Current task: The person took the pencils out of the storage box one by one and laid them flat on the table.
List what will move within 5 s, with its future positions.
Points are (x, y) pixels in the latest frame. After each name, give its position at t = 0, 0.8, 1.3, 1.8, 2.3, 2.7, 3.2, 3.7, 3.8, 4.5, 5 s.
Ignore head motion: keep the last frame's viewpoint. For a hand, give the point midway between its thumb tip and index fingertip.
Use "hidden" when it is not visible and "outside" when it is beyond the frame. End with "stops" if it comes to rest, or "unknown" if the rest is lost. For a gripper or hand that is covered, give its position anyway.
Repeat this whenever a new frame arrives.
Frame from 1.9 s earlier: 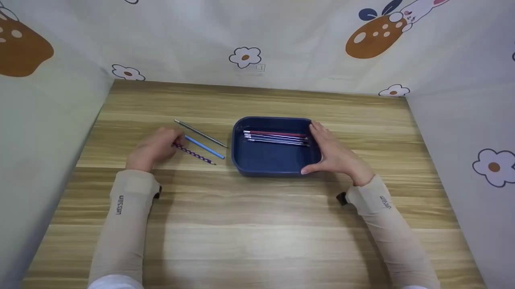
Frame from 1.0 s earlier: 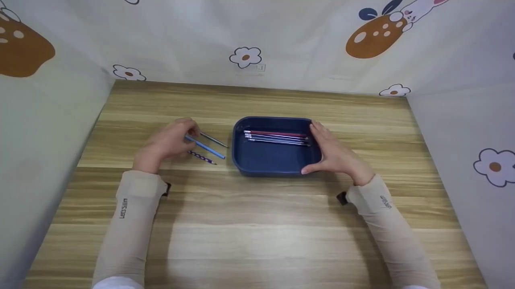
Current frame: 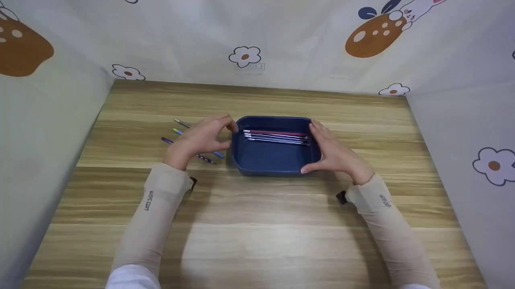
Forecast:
black striped pencil: (278, 139) (278, 139) (278, 139) (278, 139) (277, 145) (275, 153) (276, 149) (270, 143) (266, 141) (234, 142) (210, 151)
left hand: (230, 140) (254, 145) (261, 145) (261, 146) (258, 146) (256, 148) (255, 144) (244, 136) (240, 134) (210, 138) (187, 147)

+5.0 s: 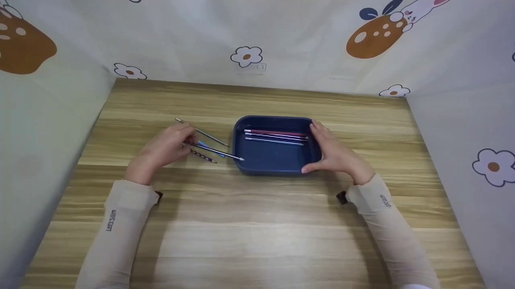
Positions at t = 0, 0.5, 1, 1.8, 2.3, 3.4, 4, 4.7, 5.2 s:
black striped pencil: (211, 150) (191, 156) (186, 162) stops
left hand: (188, 146) (171, 153) (163, 158) (166, 154) (179, 148) (234, 139) (258, 144) (267, 148) (260, 148)

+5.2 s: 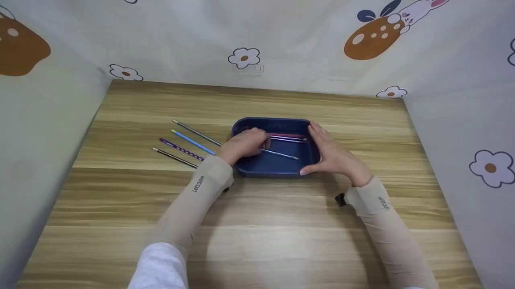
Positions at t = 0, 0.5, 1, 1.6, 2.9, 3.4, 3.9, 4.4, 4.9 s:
teal pencil: (270, 152) (270, 149) (268, 138) (241, 136) (173, 170) stops
left hand: (258, 150) (259, 148) (255, 137) (229, 136) (163, 170) (164, 168) (167, 166) (179, 161) (199, 156)

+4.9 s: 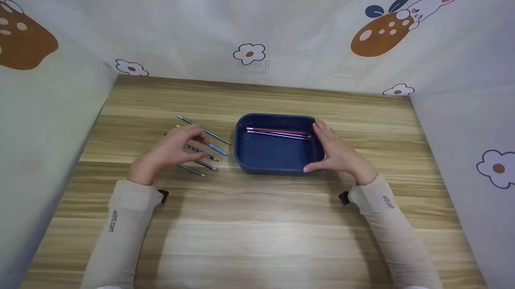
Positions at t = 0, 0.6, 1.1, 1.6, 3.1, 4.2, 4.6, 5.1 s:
dark purple pencil: (278, 135) (278, 135) (278, 135) (278, 135) (276, 145) (281, 134) (263, 133) (216, 142)
left hand: (203, 152) (228, 144) (247, 142) (261, 141) (259, 144) (256, 134) (237, 133) (192, 142)

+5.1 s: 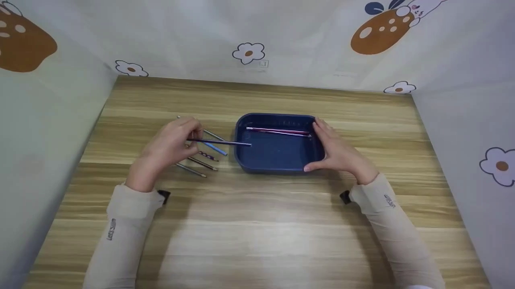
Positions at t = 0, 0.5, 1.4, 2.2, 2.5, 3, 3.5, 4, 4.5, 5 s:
dark purple pencil: (216, 142) (177, 156) (167, 172) stops
left hand: (192, 142) (156, 154) (149, 169) (149, 165) (161, 160) (183, 144) (211, 133) (237, 134) (260, 136) (273, 139)

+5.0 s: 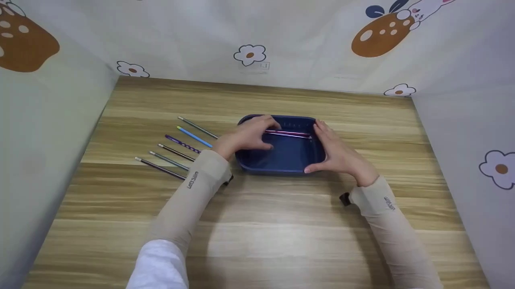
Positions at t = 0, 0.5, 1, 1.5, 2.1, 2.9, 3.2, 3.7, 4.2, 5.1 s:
red pencil: (278, 133) (278, 133) (278, 133) (279, 144) (278, 155) (278, 155) (277, 150) (274, 138) (240, 120) (196, 105)
dark pencil with silver stripe: (279, 132) (279, 132) (279, 132) (280, 146) (281, 158) (283, 162) stops
left hand: (274, 141) (275, 142) (273, 140) (266, 144) (266, 152) (269, 155) (265, 149) (259, 137) (229, 119) (189, 107)

